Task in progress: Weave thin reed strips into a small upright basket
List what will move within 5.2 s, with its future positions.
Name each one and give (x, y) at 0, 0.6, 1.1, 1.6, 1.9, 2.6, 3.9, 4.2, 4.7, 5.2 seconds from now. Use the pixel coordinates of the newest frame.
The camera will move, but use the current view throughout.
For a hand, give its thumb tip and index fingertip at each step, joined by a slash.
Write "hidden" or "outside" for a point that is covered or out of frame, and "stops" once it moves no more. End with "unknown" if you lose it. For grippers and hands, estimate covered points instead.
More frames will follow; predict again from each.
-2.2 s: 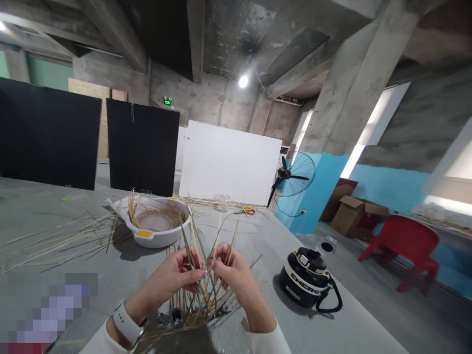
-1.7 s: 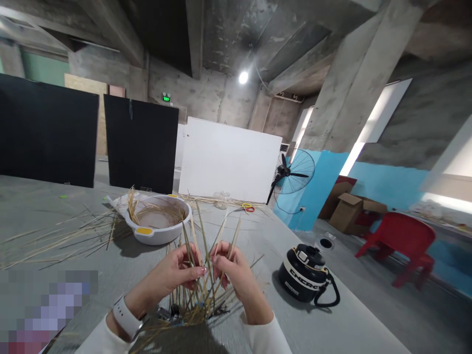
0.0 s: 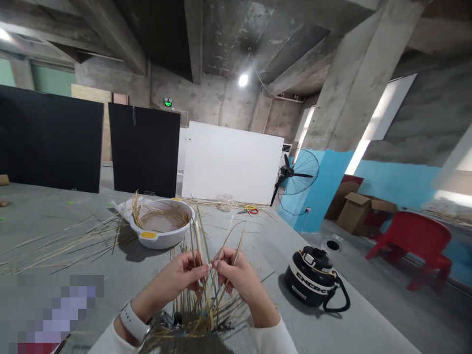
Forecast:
woven reed basket: (201, 305) (200, 305) (201, 303) (203, 304) (200, 305) (197, 309) (191, 302) (199, 302) (202, 298) (207, 301)
left hand: (212, 268)/(206, 274) (212, 257)/(206, 264) (209, 255)/(207, 261) (214, 265)/(206, 270) (210, 262)/(203, 267) (207, 258)/(201, 269) unknown
right hand: (212, 261)/(216, 268) (211, 260)/(218, 268) (214, 257)/(219, 268) (214, 260)/(217, 269) (212, 262)/(215, 271) (209, 265)/(211, 274) (214, 252)/(218, 264) (216, 251)/(219, 263) (222, 248)/(223, 261) (224, 248)/(228, 261)

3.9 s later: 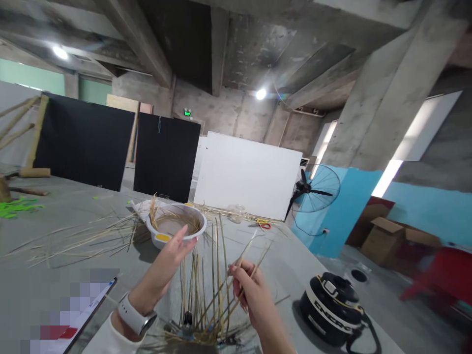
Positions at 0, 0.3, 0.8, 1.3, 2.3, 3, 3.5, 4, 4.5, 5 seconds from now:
woven reed basket: (204, 313) (213, 314) (217, 311) (222, 315) (218, 319) (224, 320) (227, 320) (224, 323) (227, 324) (225, 327)
right hand: (229, 265)/(232, 277) (231, 263)/(234, 276) (237, 261)/(238, 274) (240, 262)/(243, 276) (236, 264)/(240, 281) (245, 261)/(249, 277) (245, 261)/(251, 278) (242, 264)/(245, 279) (246, 262)/(250, 279) (242, 265)/(248, 283)

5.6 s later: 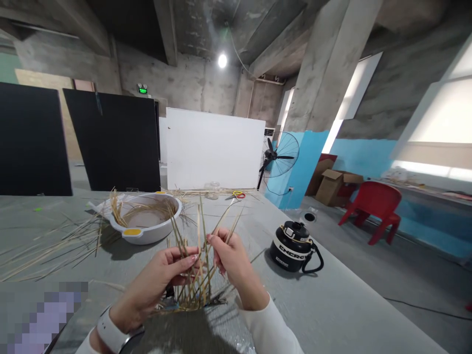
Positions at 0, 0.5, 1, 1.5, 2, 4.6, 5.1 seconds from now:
woven reed basket: (195, 287) (191, 290) (189, 288) (186, 283) (178, 273) (141, 264) (152, 258)
left hand: (200, 256)/(203, 250) (198, 253)/(201, 265) (198, 252)/(199, 262) (192, 246)/(192, 249) (182, 235)/(180, 235) (132, 224)/(134, 223) (134, 223)/(133, 222)
right hand: (208, 234)/(215, 247) (202, 240)/(209, 250) (201, 239)/(207, 251) (196, 237)/(199, 238) (198, 236)/(203, 246) unknown

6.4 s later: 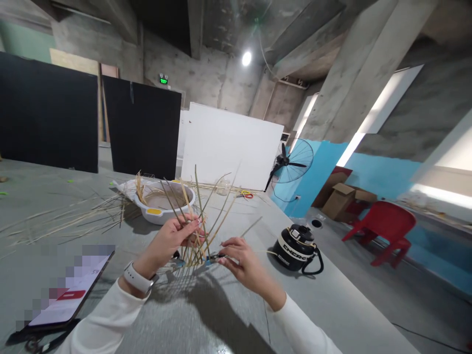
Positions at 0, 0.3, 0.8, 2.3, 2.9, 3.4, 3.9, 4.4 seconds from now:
woven reed basket: (192, 250) (190, 253) (202, 258) (213, 273) (213, 271) (212, 271) (193, 246) (206, 247)
metal clip with blue tip: (212, 260) (209, 265) (230, 237) (226, 242) (224, 244) (223, 241) (188, 201) (188, 201)
left hand: (202, 223)/(202, 224) (201, 223)/(201, 223) (216, 234)/(215, 236) (229, 255)/(227, 260) (228, 254)/(223, 265) (227, 250)/(225, 253) (198, 215)/(199, 215) (178, 210)/(185, 209)
right hand: (217, 262)/(216, 261) (216, 264)/(216, 268) (243, 240)/(236, 242) (228, 235)/(236, 237) (226, 237)/(233, 240) (222, 236)/(230, 237) (241, 268)/(234, 272) (235, 245)/(237, 233)

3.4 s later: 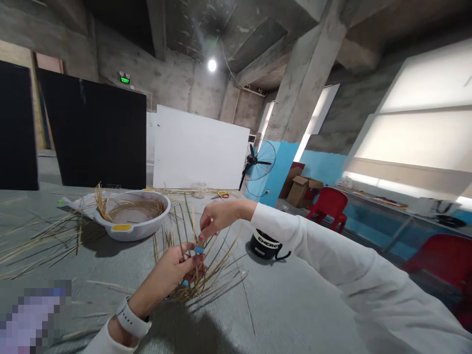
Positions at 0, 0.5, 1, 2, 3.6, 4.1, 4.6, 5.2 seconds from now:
woven reed basket: (192, 278) (169, 257) (184, 256) (197, 260) (182, 258) (184, 258) (180, 257) (187, 267)
metal clip with blue tip: (200, 246) (158, 212) (158, 212) hidden hidden hidden hidden hidden
metal clip with blue tip: hidden hidden (216, 242) (212, 227) (205, 257) (211, 240) (203, 275) (187, 349)
left hand: (206, 254)/(204, 257) (172, 223)/(174, 224) (151, 221)/(158, 218) (181, 248)/(176, 243) (194, 259)/(197, 244) (195, 248)/(193, 253) (193, 244)/(190, 250) (198, 249)/(195, 248)
right hand: (200, 240)/(207, 240) (220, 268)/(213, 275) (213, 247)/(214, 234) (211, 219)/(203, 210) (205, 246)/(201, 249) (216, 235)/(211, 236) unknown

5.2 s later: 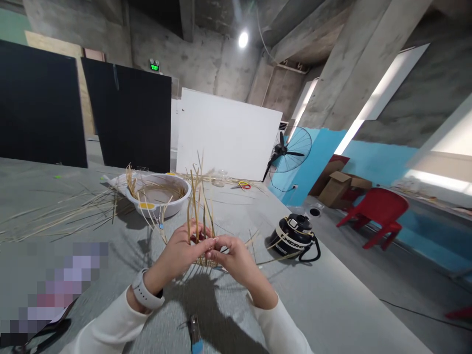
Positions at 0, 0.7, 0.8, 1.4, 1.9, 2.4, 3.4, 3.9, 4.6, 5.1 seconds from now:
woven reed basket: (203, 254) (213, 253) (212, 254) stops
left hand: (215, 238)/(212, 237) (208, 251)/(211, 250) (208, 250)/(210, 251) (213, 250)/(211, 251) (213, 244)/(209, 249) (212, 244)/(206, 249) (210, 239)/(207, 243) (210, 241)/(207, 245) (213, 251)/(214, 253) (214, 247)/(210, 248)
right hand: (205, 252)/(208, 259) (217, 242)/(220, 248) (217, 240)/(220, 247) (218, 240)/(218, 247) (224, 231)/(220, 244) (218, 237)/(221, 246) (218, 238)/(215, 242) (219, 241)/(216, 245) (215, 245)/(206, 240) (217, 244)/(213, 240)

